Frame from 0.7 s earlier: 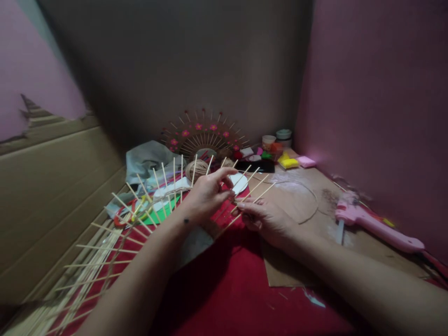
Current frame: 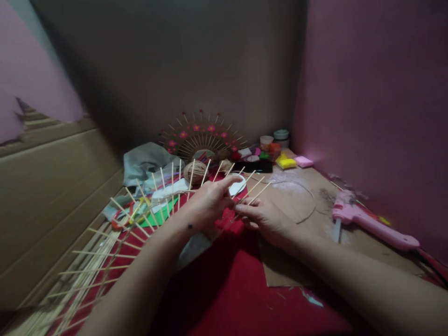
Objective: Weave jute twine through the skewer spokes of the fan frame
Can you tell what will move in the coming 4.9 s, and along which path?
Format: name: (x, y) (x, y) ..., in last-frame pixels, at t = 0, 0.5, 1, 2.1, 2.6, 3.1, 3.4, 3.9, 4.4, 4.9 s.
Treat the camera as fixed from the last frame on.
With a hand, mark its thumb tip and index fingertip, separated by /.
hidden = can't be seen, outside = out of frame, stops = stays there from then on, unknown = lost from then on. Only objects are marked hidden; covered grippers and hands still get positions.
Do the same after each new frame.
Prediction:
skewer fan frame with pale blue half-round base: (176, 222) (174, 219) (174, 217) (167, 216) (169, 217) (172, 218) (177, 221) (186, 210) (190, 192) (190, 168)
jute twine strand: (303, 187) (302, 187) (275, 179) (287, 183) (285, 186) (290, 187) (296, 190) (298, 189) (295, 188) (305, 190)
left hand: (234, 200)/(243, 181) (229, 195)/(237, 173) (229, 194)/(234, 172) (225, 187)/(228, 165) (225, 190)/(231, 167) (226, 191)/(234, 171) (226, 189)/(234, 172) (231, 249)/(241, 252) (187, 221)/(187, 221) (193, 193)/(188, 193)
right hand: (236, 207)/(238, 213) (246, 200)/(248, 202) (264, 179)/(273, 181) (251, 217)/(241, 204) (241, 195)/(240, 201) (238, 199)/(245, 206) (233, 200)/(231, 208) (243, 194)/(241, 194) (253, 182)/(254, 185) (257, 179)/(256, 175)

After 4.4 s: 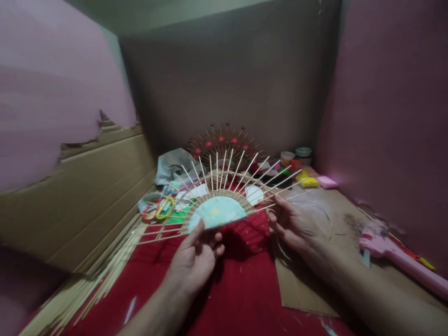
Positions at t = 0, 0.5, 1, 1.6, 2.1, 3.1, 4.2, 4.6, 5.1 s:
skewer fan frame with pale blue half-round base: (216, 197) (218, 176) (219, 179) (219, 181) (222, 186) (215, 195) (209, 196) stops
jute twine strand: (318, 208) (330, 212) (326, 209) (323, 209) (322, 213) (320, 209) (318, 206) (322, 210) (316, 204)
left hand: (211, 223)/(210, 224) (217, 198)/(214, 198) (221, 202)/(218, 203) (222, 203)/(219, 205) (226, 206)/(222, 210) (250, 204)/(264, 208) (262, 207)/(268, 212) (262, 209)/(271, 211) (262, 211)/(264, 211)
right hand: (275, 197)/(275, 199) (279, 194)/(278, 190) (279, 195)/(277, 192) (280, 193)/(281, 199) (275, 199)/(277, 203) (263, 200)/(260, 204) (266, 207)/(262, 219) (267, 219)/(267, 226) (284, 214)/(291, 215)

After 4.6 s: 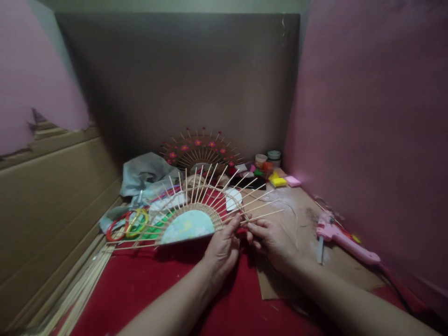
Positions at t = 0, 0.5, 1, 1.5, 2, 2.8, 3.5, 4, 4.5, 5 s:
jute twine strand: (290, 211) (286, 206) (279, 207) (279, 200) (276, 203) (283, 206) (291, 208) (291, 209) (287, 208) (287, 208)
left hand: (242, 215)/(250, 216) (242, 218)/(244, 216) (242, 219)/(243, 218) (243, 221)/(243, 221) (243, 221)/(245, 220) (245, 222)/(246, 220) (244, 221)/(244, 217) (246, 225)/(246, 221) stops
right hand: (247, 224)/(247, 231) (261, 217)/(267, 218) (276, 207)/(282, 208) (284, 202)/(287, 196) (279, 202)/(283, 197) unknown

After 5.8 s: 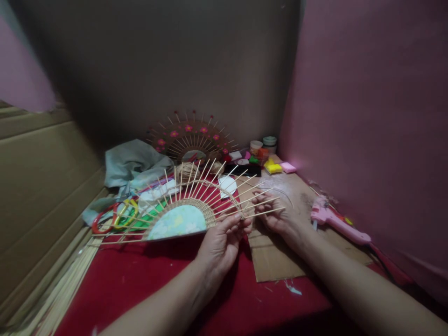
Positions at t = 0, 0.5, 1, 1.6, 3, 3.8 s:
jute twine strand: (279, 191) (269, 189) (271, 189) (271, 191) hidden (280, 200)
left hand: (241, 217)/(240, 215) (241, 218)/(241, 216) (241, 218)/(240, 216) (241, 218)/(240, 216) (243, 219)/(244, 218) (231, 212)/(233, 216)
right hand: (256, 200)/(257, 193) (273, 183)/(275, 177) (279, 190)/(278, 184) (276, 187)/(276, 181) unknown

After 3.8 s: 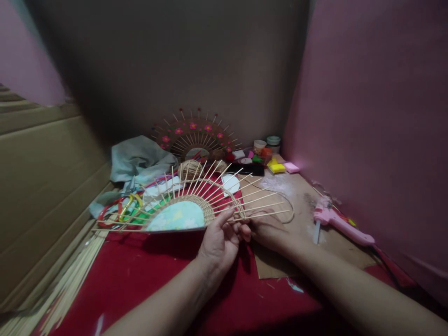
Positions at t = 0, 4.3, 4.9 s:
skewer fan frame with pale blue half-round base: (182, 200) (210, 185) (217, 181)
jute twine strand: (283, 199) (268, 185) (266, 166)
left hand: (235, 209)/(237, 213) (218, 199)/(217, 202) (228, 205)/(228, 206)
right hand: (247, 229)/(241, 236) (262, 189)/(266, 183) (267, 170)/(261, 164)

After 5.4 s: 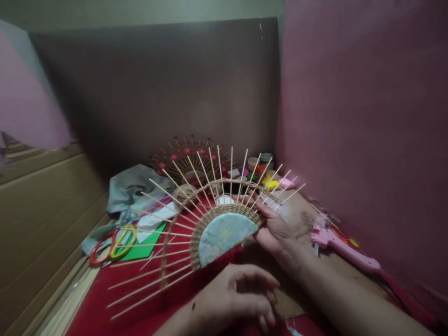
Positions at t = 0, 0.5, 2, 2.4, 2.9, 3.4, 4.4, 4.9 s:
skewer fan frame with pale blue half-round base: (216, 214) (211, 249) (218, 259) (217, 263) (214, 265) (215, 267) (218, 260) (220, 260)
jute twine strand: (266, 191) (243, 198) (208, 205) (205, 201) (203, 200) (201, 197) (204, 222) (189, 221)
left hand: (269, 307)/(275, 285) (130, 194)/(138, 185) (188, 205)/(188, 206) (182, 195)/(183, 195) (187, 191)/(188, 190) (181, 189)/(178, 181) (184, 237)/(191, 236) (173, 227)/(178, 225)
right hand: (255, 200)/(251, 191) (249, 214)/(242, 205) (245, 224)/(235, 209) (245, 225)/(234, 212) (242, 230)/(236, 222) (242, 231)/(234, 220) (247, 226)/(241, 219) (246, 225)/(239, 219)

